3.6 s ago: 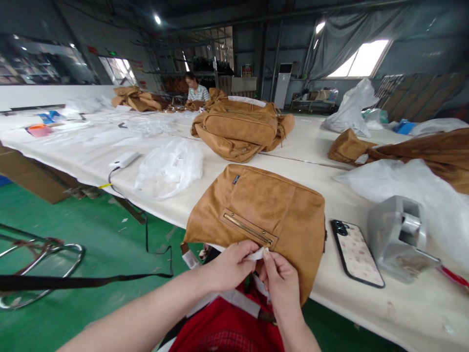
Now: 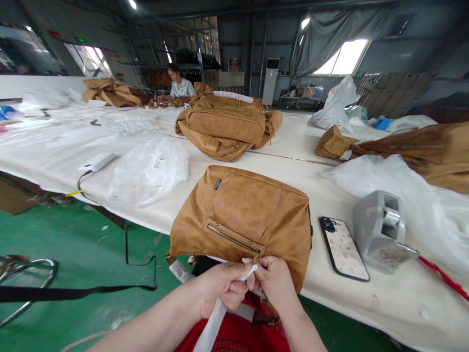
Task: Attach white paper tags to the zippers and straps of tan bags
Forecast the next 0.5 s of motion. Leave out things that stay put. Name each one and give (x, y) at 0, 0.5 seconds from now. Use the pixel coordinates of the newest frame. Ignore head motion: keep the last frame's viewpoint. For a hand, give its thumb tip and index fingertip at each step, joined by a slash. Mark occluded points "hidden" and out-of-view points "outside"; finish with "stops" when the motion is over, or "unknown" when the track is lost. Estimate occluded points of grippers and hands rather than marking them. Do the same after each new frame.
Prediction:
left hand: (254, 263)/(249, 284) (236, 273)/(240, 271)

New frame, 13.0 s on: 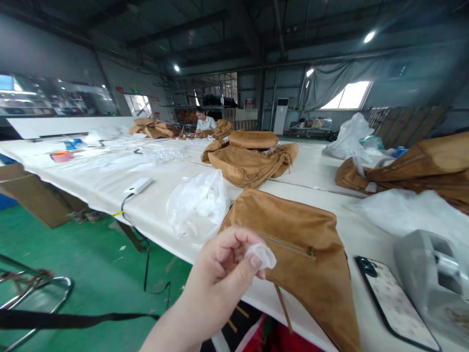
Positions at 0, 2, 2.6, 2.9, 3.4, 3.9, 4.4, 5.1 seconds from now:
tan leather shoulder bag: (292, 249) (292, 249) (292, 249) (292, 249) (292, 249) (292, 249) (281, 230) (278, 233)
small white paper tag: (262, 256) (273, 261) (287, 258) (285, 256) (285, 261) (288, 261) (295, 261) (290, 279)
left hand: (266, 255)/(267, 257) (275, 257)/(276, 267) (286, 256)/(287, 259) (285, 253)/(288, 263) (286, 262)/(284, 255) (288, 261)/(287, 259) (297, 252)/(294, 261) (294, 271)/(287, 279)

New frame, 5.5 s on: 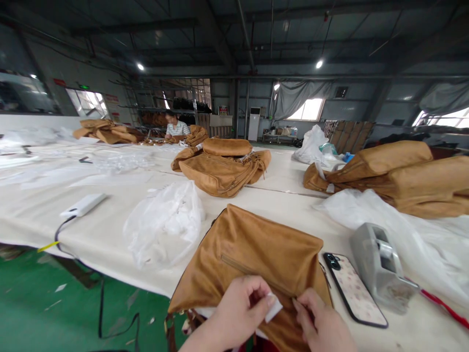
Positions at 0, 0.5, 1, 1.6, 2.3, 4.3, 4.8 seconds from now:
tan leather shoulder bag: (256, 262) (260, 263) (266, 266) (272, 266) (273, 265) hidden hidden
small white paper tag: (273, 308) (270, 307) (275, 295) (278, 304) (278, 294) hidden hidden
left hand: (274, 299)/(270, 310) (271, 298)/(268, 309) (277, 293)/(280, 305) (285, 295)/(281, 308) (278, 300)/(284, 303) unknown
right hand: (297, 301)/(299, 313) (282, 297)/(283, 309) (283, 308)/(279, 310) (289, 302)/(282, 323) (291, 296)/(278, 309) (418, 273)/(408, 274) (415, 291)/(407, 290)

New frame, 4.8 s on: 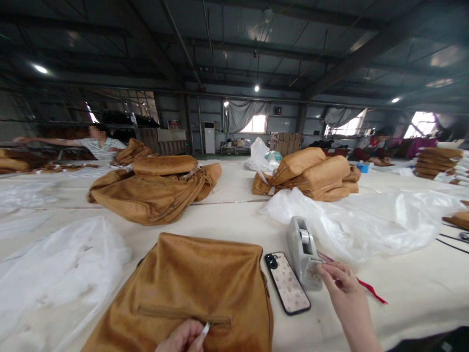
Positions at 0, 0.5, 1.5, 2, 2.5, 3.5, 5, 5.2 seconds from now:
tan leather shoulder bag: hidden hidden (191, 303) (191, 305) (192, 305) (199, 300) (201, 294) (201, 290)
piece of clear tape: (317, 268) (321, 282) outside hidden hidden hidden hidden hidden
right hand: (320, 268)/(319, 268) (319, 282)/(320, 289) (205, 351)/outside (200, 346)/outside (203, 346)/outside outside (234, 327)/(239, 343) (236, 328)/(240, 346)

